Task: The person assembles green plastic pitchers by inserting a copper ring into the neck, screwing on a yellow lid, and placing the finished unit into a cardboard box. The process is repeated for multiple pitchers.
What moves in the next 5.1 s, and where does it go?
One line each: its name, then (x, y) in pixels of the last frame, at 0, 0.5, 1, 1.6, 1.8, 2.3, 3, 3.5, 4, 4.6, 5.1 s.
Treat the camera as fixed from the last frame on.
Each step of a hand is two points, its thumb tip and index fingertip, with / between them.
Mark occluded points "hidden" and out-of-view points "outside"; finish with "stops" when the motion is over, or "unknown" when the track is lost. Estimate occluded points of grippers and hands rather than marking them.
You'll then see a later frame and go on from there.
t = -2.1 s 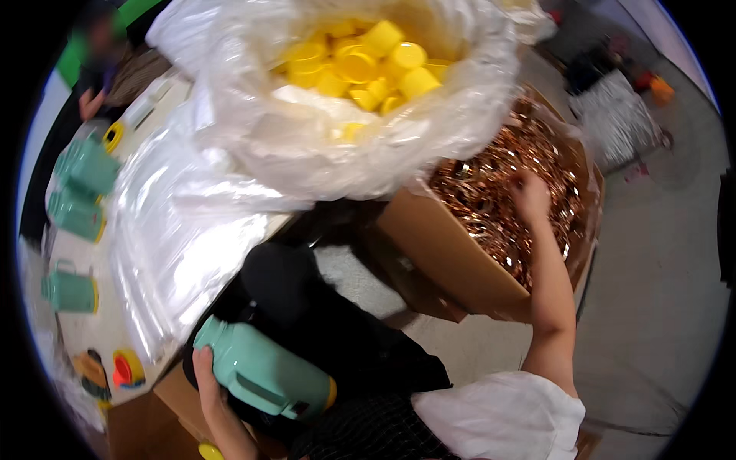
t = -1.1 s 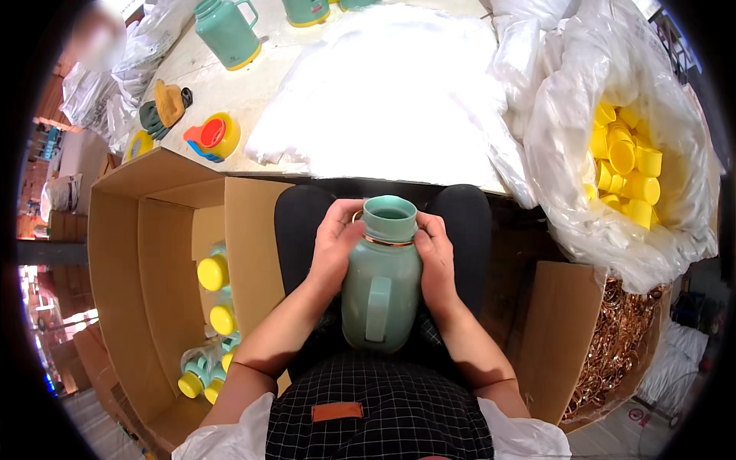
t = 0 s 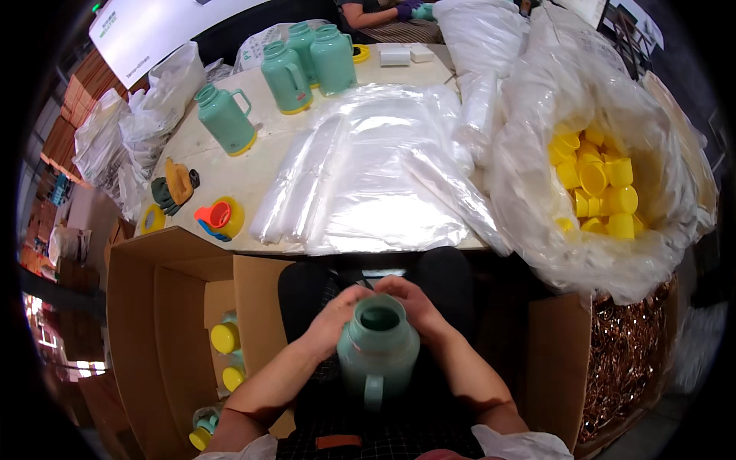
green plastic pitcher: (378, 351) (442, 299) (415, 326) (372, 244) (331, 269) (366, 297) (408, 327) (407, 319) (396, 325) (381, 311) (186, 314)
copper ring: (378, 331) (448, 311) (416, 390) (399, 300) (370, 323) hidden hidden hidden hidden hidden hidden
yellow lid: hidden hidden (630, 202) (451, 323) (388, 350) (380, 370) hidden hidden (337, 359) (240, 378) (195, 382)
clear plastic bag: hidden hidden hidden hidden hidden hidden (384, 203) (395, 213) (422, 232) (370, 296) (190, 303)
left hand: (363, 302)/(373, 297) (333, 304)/(365, 313) (372, 352)/(375, 319) (358, 300)/(351, 271) (323, 315)/(317, 286) (331, 334)/(329, 300) (402, 230)/(398, 230) (400, 217)/(406, 227) (406, 234)/(409, 243) (347, 344)/(336, 314) (149, 333)/(161, 322)
right hand: (379, 296)/(375, 289) (435, 344)/(475, 297) (609, 210)/(633, 194) (437, 346)/(471, 320) (388, 373)/(401, 366) (398, 372)/(404, 362) (430, 291)/(430, 281) (417, 253)/(424, 251) (459, 256)/(462, 252) (408, 355)/(413, 331) (285, 412)/(250, 362)

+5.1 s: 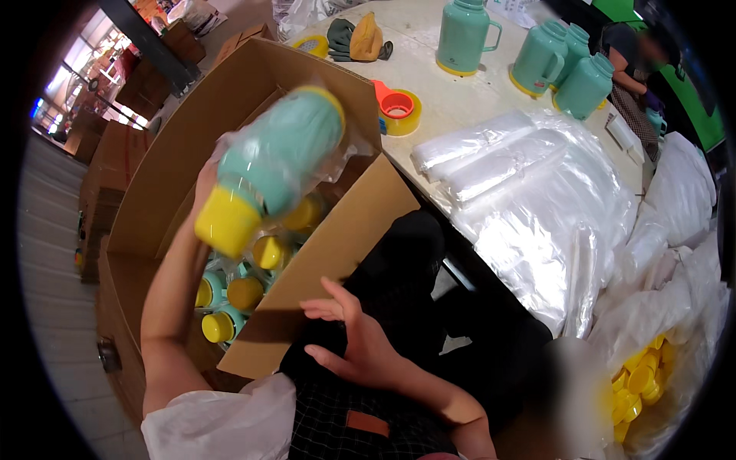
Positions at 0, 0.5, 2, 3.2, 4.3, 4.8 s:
green plastic pitcher: (279, 155) (324, 197) (341, 193) stops
green plastic pitcher: (539, 58) (539, 58) (499, 200) (460, 357) (452, 344) (455, 336)
yellow lid: (228, 221) (338, 167) (345, 164) stops
clear plastic bag: (293, 149) (318, 201) hidden (334, 195) stops
left hand: (228, 146)/(250, 144) (323, 146)/(310, 155) (537, 110)/(540, 102) (460, 386)/(503, 355) (446, 380)/(445, 365) (460, 354)/(484, 340)
right hand: (314, 349)/(331, 279) (429, 320)/(449, 288) (537, 301)/(552, 292) (453, 397)/(465, 387) (439, 389)/(460, 380) (443, 371)/(464, 368)

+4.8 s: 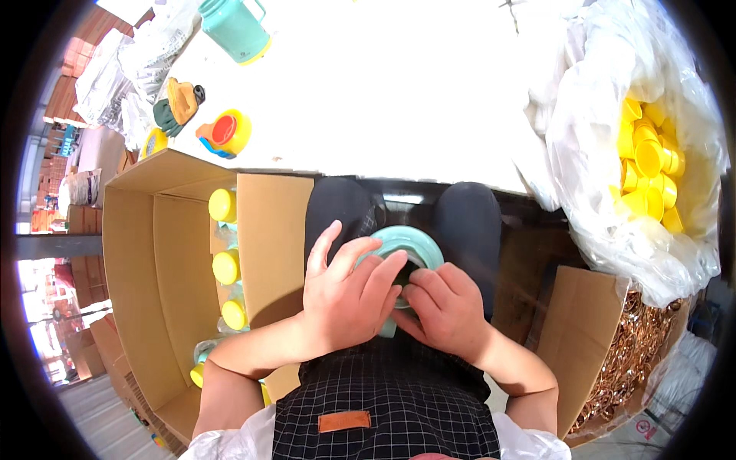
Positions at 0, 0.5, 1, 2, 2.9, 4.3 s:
green plastic pitcher: (400, 264) (410, 269) (414, 270) (406, 272) (398, 276) (398, 273)
left hand: (392, 286)/(400, 257) (392, 275)/(394, 269) (398, 255)/(406, 239) (391, 212)/(401, 166) (398, 222)/(401, 203) (397, 232)/(395, 191)
right hand: (399, 309)/(411, 294) (398, 310)/(416, 300) (397, 306)/(417, 299) (652, 328)/(655, 328) (650, 328)/(650, 328) (421, 228)/(426, 225)

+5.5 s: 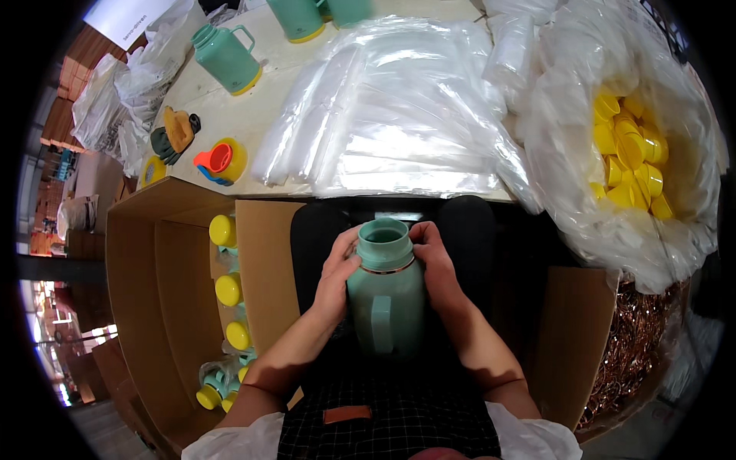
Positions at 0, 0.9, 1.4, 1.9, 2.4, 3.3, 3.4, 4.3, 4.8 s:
green plastic pitcher: (385, 297) (481, 249) (402, 254) (395, 232) (405, 269) (438, 286) (438, 283) (430, 284) (419, 272)
copper ring: (384, 261) (489, 235) (433, 304) (425, 296) hidden hidden hidden hidden hidden
yellow lid: hidden hidden (630, 171) (614, 189) (363, 333) hidden hidden (367, 329) (300, 338)
clear plastic bag: hidden hidden hidden hidden hidden (400, 152) (413, 137) (453, 175) (429, 227)
left hand: (361, 256)/(368, 227) (343, 245)/(351, 239) (377, 294)/(385, 267) (367, 271)/(367, 244) (347, 287)/(355, 256) (401, 195)/(398, 191) (418, 169)/(414, 168) (425, 191)/(426, 187) (384, 289)/(368, 236)
right hand: (411, 247)/(409, 239) (474, 246)/(513, 188) (600, 173)/(625, 160) (610, 203)/(629, 187) (481, 283)/(506, 238) (446, 248)/(442, 220) (447, 247)/(442, 218) (485, 203)/(489, 204) (461, 289)/(462, 290)

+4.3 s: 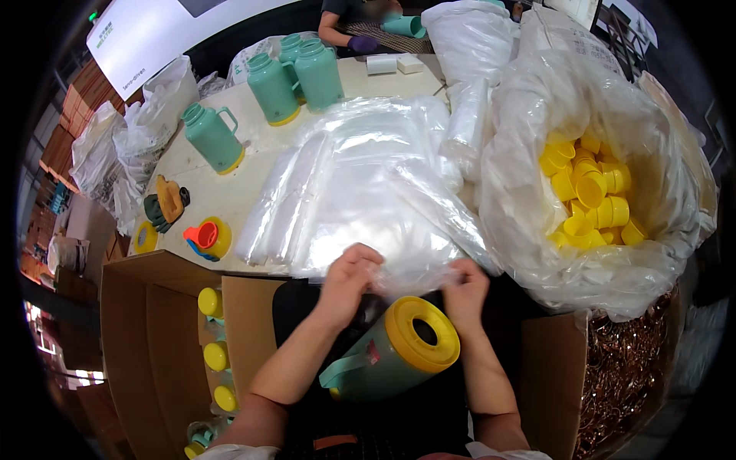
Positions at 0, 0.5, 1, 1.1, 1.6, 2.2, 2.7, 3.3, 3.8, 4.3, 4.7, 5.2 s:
green plastic pitcher: (391, 352) (383, 342) (188, 347) (176, 362) (226, 431) hidden hidden hidden hidden hidden (209, 424) (209, 424)
green plastic pitcher: (213, 138) (213, 138) (213, 138) (213, 138) (213, 138) (213, 138) (214, 145) (332, 356) (336, 355) (347, 359) (350, 358) (354, 365)
copper ring: hidden hidden hidden hidden hidden hidden hidden hidden hidden hidden (594, 338) (347, 307)
yellow lid: (336, 392) (282, 399) (249, 401) (196, 394) (213, 427) hidden hidden hidden hidden hidden (197, 411) (197, 411)
clear plastic bag: (408, 253) (398, 300) (191, 333) (179, 351) (229, 428) hidden hidden hidden hidden hidden (209, 426) (209, 426)
left hand: (380, 272)/(382, 268) (352, 358)/(335, 313) (218, 401)/(207, 392) (202, 409)/(200, 403) (245, 450)/(237, 446) (222, 166)/(220, 144) (194, 133)/(187, 134) (305, 298)/(305, 275) (310, 292)/(330, 283) (338, 301)/(349, 293) (337, 301)/(346, 292) (334, 322)/(335, 294)
right hand: (443, 274)/(447, 275) (426, 354)/(428, 354) (270, 418)/(232, 378) (255, 430)/(217, 395) (317, 375)/(304, 351) (329, 334)/(325, 315) (327, 329)/(324, 312) (351, 363)/(351, 325) (600, 359)/(598, 360) (584, 348)/(586, 348) (589, 334)/(591, 329) (362, 334)/(370, 326)

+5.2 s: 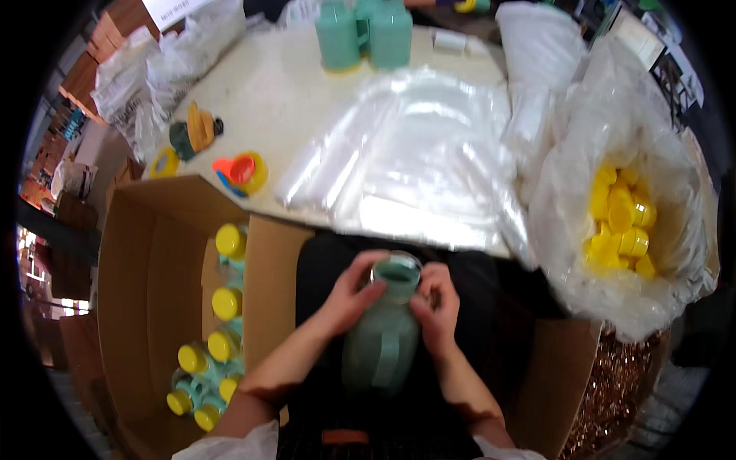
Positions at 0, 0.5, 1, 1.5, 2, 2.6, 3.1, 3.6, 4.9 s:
green plastic pitcher: (382, 331) (379, 334) (384, 340) (442, 287) (407, 292) (376, 235) (405, 314) (422, 332) (415, 333)
copper ring: (397, 270) (388, 309) (388, 326) (482, 284) (424, 362) (408, 274) hidden hidden hidden
yellow lid: hidden hidden hidden hidden (608, 237) (550, 271) (356, 361) (360, 355) hidden
clear plastic bag: hidden hidden hidden hidden hidden hidden hidden (412, 172) (452, 218)
left hand: (379, 284)/(384, 255) (374, 307)/(374, 273) (373, 289)/(387, 278) (348, 296)/(356, 291) (372, 321)/(377, 291) (356, 284)/(356, 258) (355, 327)/(366, 301) (426, 207)/(428, 193) (447, 253)/(448, 250)
right hand: (407, 301)/(418, 293) (412, 301)/(421, 302) (402, 290)/(400, 282) (468, 306)/(510, 255) (589, 250)/(591, 241) (548, 286)/(575, 245) (467, 328)/(486, 284) (465, 302)/(461, 278) (449, 276)/(453, 256)

